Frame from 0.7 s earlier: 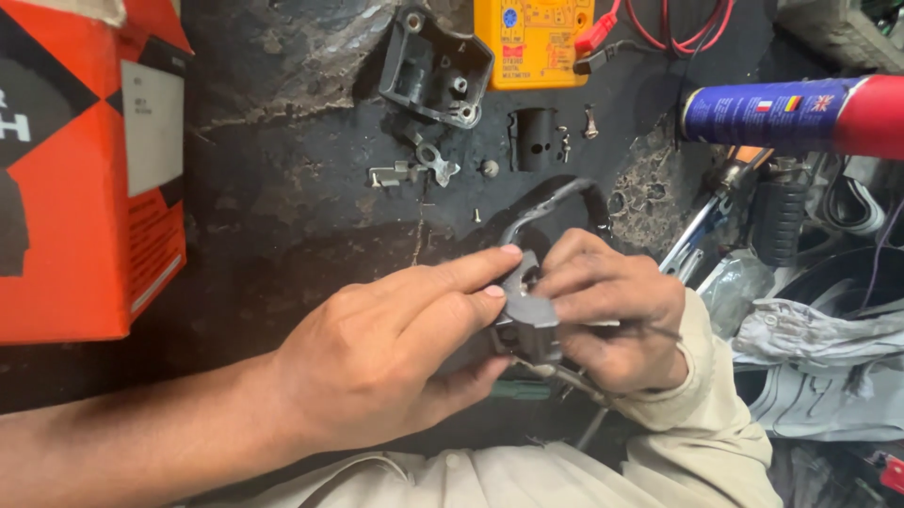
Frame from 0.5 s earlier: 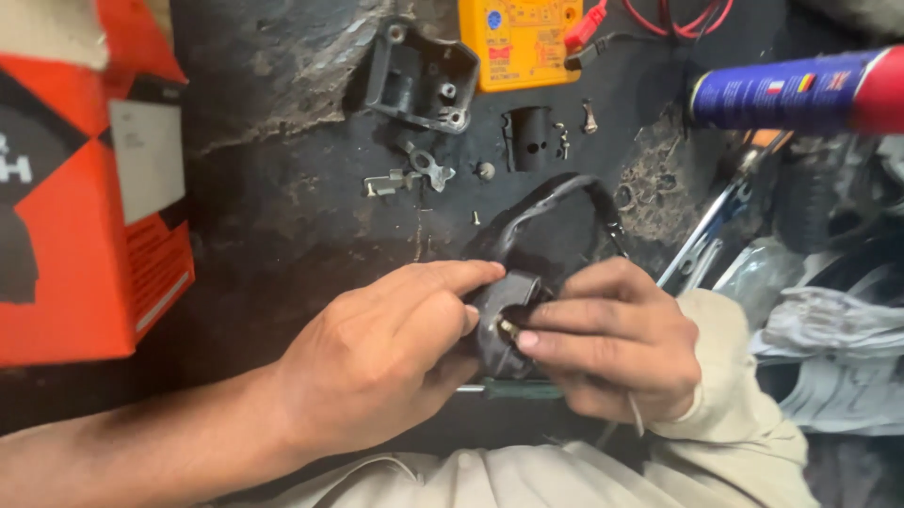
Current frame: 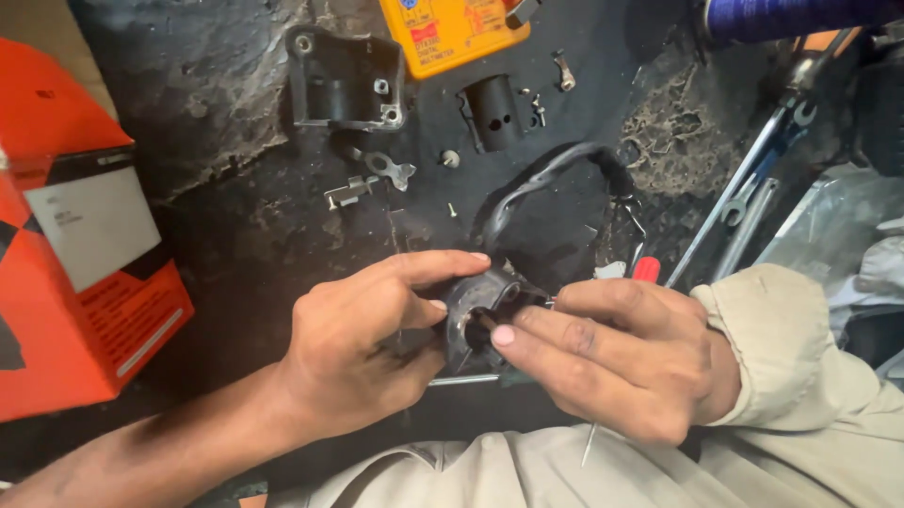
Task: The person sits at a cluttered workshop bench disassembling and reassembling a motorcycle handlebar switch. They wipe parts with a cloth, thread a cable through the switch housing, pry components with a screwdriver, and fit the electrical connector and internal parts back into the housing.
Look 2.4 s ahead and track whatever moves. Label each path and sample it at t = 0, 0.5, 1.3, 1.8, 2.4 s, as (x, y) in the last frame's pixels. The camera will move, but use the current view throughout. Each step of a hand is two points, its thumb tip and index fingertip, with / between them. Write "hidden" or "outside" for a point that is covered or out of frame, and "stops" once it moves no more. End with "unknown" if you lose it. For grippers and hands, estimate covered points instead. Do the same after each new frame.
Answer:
black switch housing half: (477, 319) (451, 295) (438, 297) (444, 304) (442, 291)
black sleeved cable with connectors: (540, 175) (546, 192) (533, 183) (544, 194) (550, 201)
red-handled screwdriver: (643, 275) (655, 270) (647, 269) (592, 407) (611, 397)
left hand: (445, 329)/(417, 318) (426, 351)/(452, 301) (468, 352)/(455, 323) (462, 350)/(461, 319) (461, 341)/(462, 311)
right hand: (552, 343)/(517, 322) (564, 314)/(543, 307) (540, 316)/(506, 314) (531, 320)/(513, 294) (512, 319)/(508, 298)

